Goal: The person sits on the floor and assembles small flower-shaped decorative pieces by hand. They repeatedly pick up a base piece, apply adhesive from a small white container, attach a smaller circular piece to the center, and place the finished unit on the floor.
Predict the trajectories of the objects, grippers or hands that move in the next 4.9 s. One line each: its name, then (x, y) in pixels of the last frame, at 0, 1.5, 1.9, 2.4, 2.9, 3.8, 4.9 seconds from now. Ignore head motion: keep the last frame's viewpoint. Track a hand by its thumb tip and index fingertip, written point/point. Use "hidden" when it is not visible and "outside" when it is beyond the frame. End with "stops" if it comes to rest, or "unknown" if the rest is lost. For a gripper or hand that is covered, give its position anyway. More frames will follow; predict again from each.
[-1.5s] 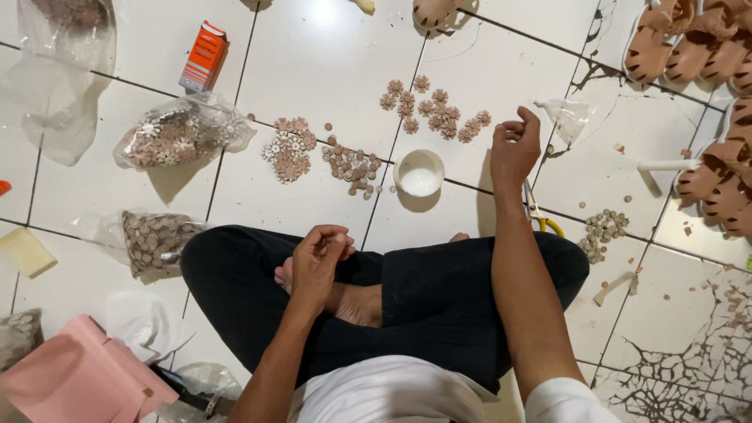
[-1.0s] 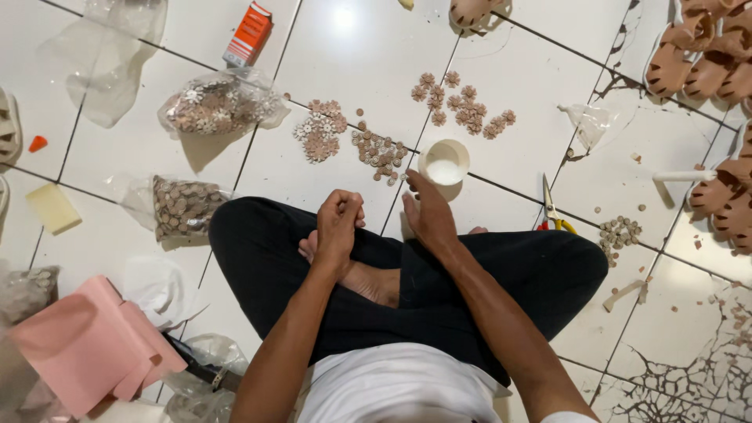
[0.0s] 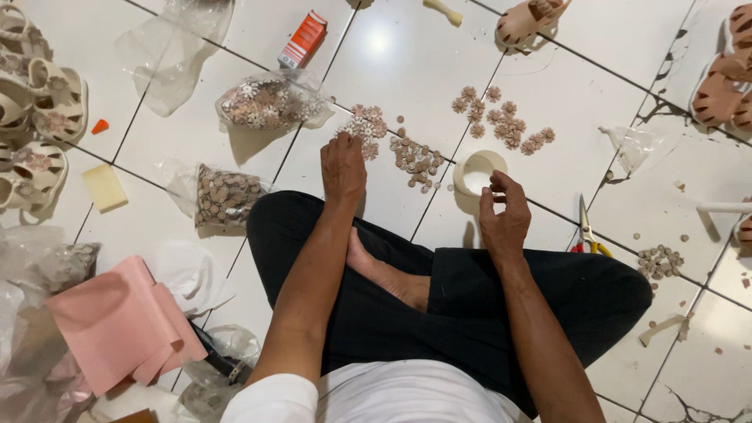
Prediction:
pink flower cutout: hidden (429, 165) (434, 162) (455, 172) (424, 183) (440, 202) (453, 196)
pink flower cutout: hidden (443, 153) (445, 148) (427, 156) (446, 194) stops
left hand: (358, 143)/(363, 135) (420, 162)/(424, 158) (427, 159)/(430, 157) (421, 157)/(404, 139) (419, 178)/(425, 179) (437, 199)/(447, 196) (447, 190)/(454, 189)
right hand: (485, 188)/(496, 168) (488, 159)/(502, 150) (503, 164)/(516, 176) (464, 168)/(475, 149) (434, 195)/(436, 177) (447, 218)/(446, 198) (512, 198)/(523, 206)

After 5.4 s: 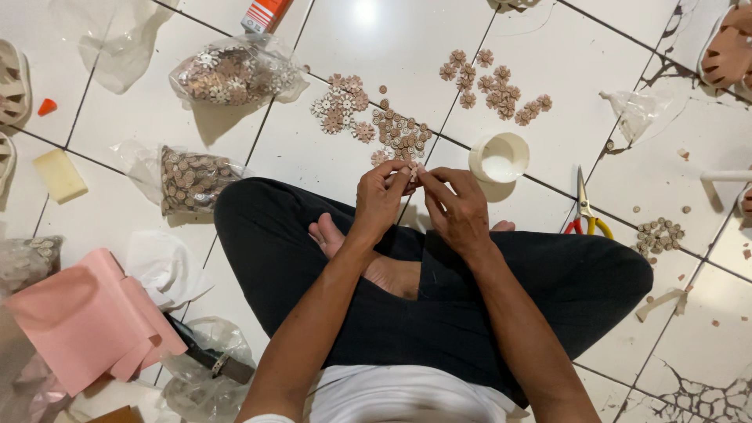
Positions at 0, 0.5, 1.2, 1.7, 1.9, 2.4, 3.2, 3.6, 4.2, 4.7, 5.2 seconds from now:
pink flower cutout: (414, 172) (414, 179) (398, 181) (416, 184) (421, 187) (428, 197) (430, 205) (437, 216) (422, 212) (428, 217) (493, 157)
small brown disc: hidden hidden hidden (437, 186) (431, 187) (429, 196) (430, 204) (437, 216) (422, 212) (428, 217) (493, 157)
left hand: (409, 169)/(417, 165) (408, 177)/(416, 173) (389, 180)/(397, 178) (408, 183)/(414, 176) (413, 183)/(421, 178) (423, 192)/(430, 188) (420, 201)/(438, 203) (437, 218)/(439, 214) (408, 202)/(428, 210) (428, 219)/(430, 214) (436, 228)/(421, 194)
right hand: (429, 192)/(421, 170) (434, 192)/(429, 177) (429, 166)/(441, 139) (445, 186)/(465, 166) (438, 190)/(455, 169) (436, 205)/(453, 180) (438, 210)/(457, 177) (476, 201)/(480, 183) (457, 209)/(463, 187) (436, 215)/(448, 185) (495, 154)/(511, 126)

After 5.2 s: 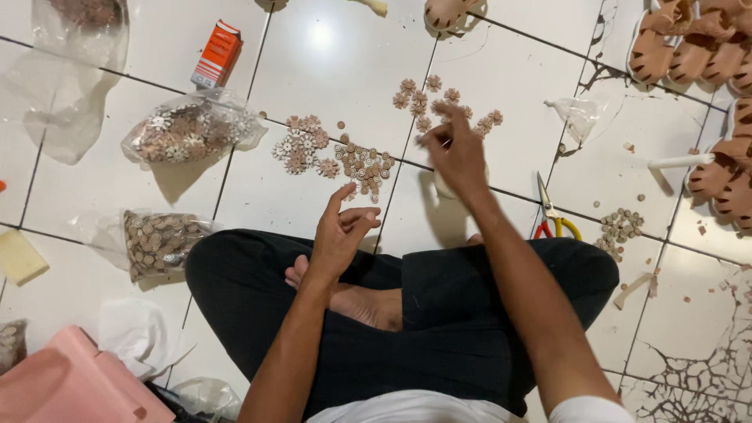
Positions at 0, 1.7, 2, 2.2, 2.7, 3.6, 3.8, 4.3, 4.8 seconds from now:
pink flower cutout: (422, 140) (443, 145) stops
pink flower cutout: (328, 168) (328, 168) (328, 168) (328, 168) (327, 204) (374, 175) (380, 192) (388, 204) (382, 201)
small brown disc: (422, 140) (443, 145) stops
right hand: (420, 136)/(431, 107) (427, 193)/(432, 165) (429, 195)/(434, 171) (402, 198)/(408, 165) (356, 183)/(353, 149) (373, 177)/(379, 149) (392, 197)/(395, 168) (437, 196)/(457, 166) (434, 188)/(448, 183)

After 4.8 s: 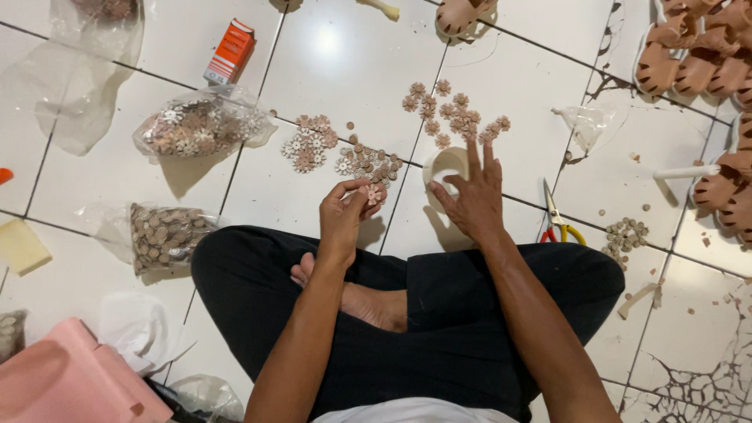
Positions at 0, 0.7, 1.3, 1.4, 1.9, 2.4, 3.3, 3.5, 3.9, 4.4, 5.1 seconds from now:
pink flower cutout: (375, 194) (383, 189) (383, 188) (383, 188) (381, 190) (381, 188) (383, 188) (382, 190) (353, 192) (356, 186) (355, 185)
left hand: (366, 187)/(370, 182) (374, 187)/(380, 181) (375, 187)/(383, 183) (375, 188)/(383, 183) (371, 186)/(379, 181) (372, 184)/(379, 178) (374, 188)/(383, 182) (373, 187)/(380, 180) (346, 191)/(349, 189) (346, 185)/(350, 181) (344, 184)/(348, 180)
right hand: (429, 184)/(444, 180) (383, 208)/(382, 192) (383, 206)/(380, 187) (384, 207)/(381, 188) (434, 183)/(452, 171) (424, 193)/(433, 190) (394, 209)/(384, 189) (407, 198)/(402, 183) (395, 189)/(399, 165) (378, 187)/(375, 163) (378, 181)/(385, 159)

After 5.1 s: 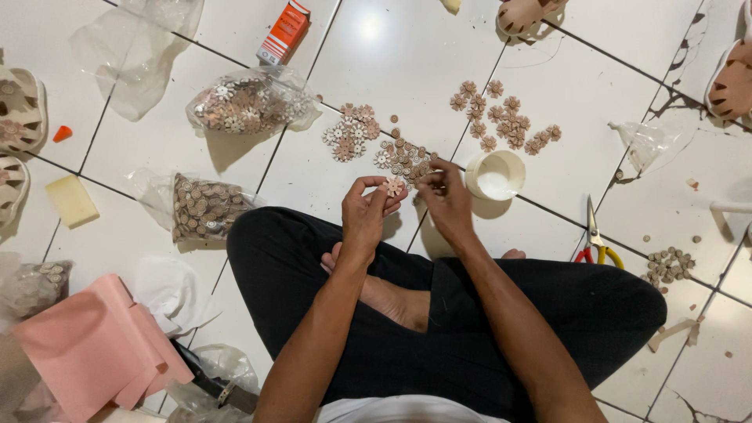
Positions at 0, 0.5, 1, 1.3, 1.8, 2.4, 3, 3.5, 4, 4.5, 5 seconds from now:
pink flower cutout: (395, 187) (404, 192) (404, 192) (403, 191) (404, 192) (407, 191) (412, 205) (414, 205) (415, 203) (462, 127) (457, 130)
small brown disc: (419, 182) (411, 189) (405, 192) (404, 191) (405, 192) (407, 192) (412, 205) (414, 205) (415, 203) (436, 166) (457, 130)
left hand: (384, 184)/(388, 180) (396, 187)/(402, 182) (397, 187)/(403, 182) (397, 188)/(403, 183) (398, 188)/(405, 184) (394, 186)/(407, 188) (410, 199)/(410, 197) (410, 199)/(409, 194) (419, 205)/(406, 172) (415, 209)/(408, 185) (378, 180)/(379, 192)
right hand: (418, 185)/(428, 163) (418, 191)/(434, 168) (410, 199)/(425, 171) (408, 198)/(423, 170) (412, 196)/(426, 167) (411, 194)/(427, 164) (436, 179)/(441, 163) (428, 186)/(432, 166) (420, 196)/(424, 171) (463, 115)/(470, 92) (447, 173)/(453, 143)

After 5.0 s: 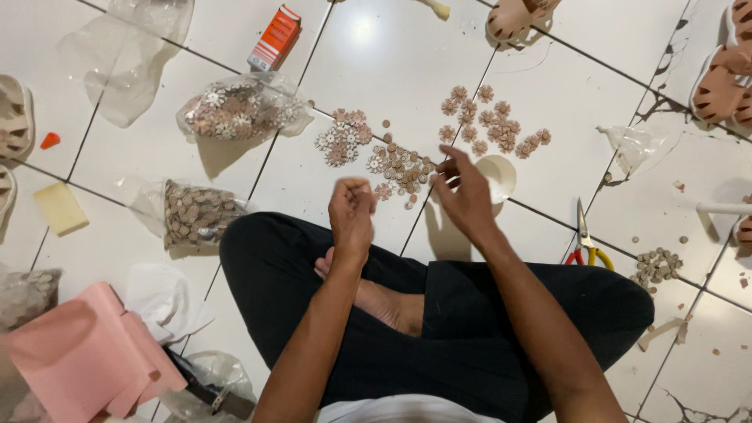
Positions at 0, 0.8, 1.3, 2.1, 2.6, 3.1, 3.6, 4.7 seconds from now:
left hand: (368, 182)/(369, 194) (383, 190)/(383, 189) (392, 191)/(395, 193) (381, 186)/(388, 187) (380, 186)/(388, 186) (385, 186)/(395, 187) (388, 187)/(398, 188) (373, 179)/(384, 181)
right hand: (436, 175)/(442, 144) (387, 192)/(393, 156) (440, 196)/(447, 173) (464, 190)/(482, 169) (465, 193)/(484, 189) (410, 211)/(407, 192) (404, 210)/(397, 188) (413, 197)/(418, 172)

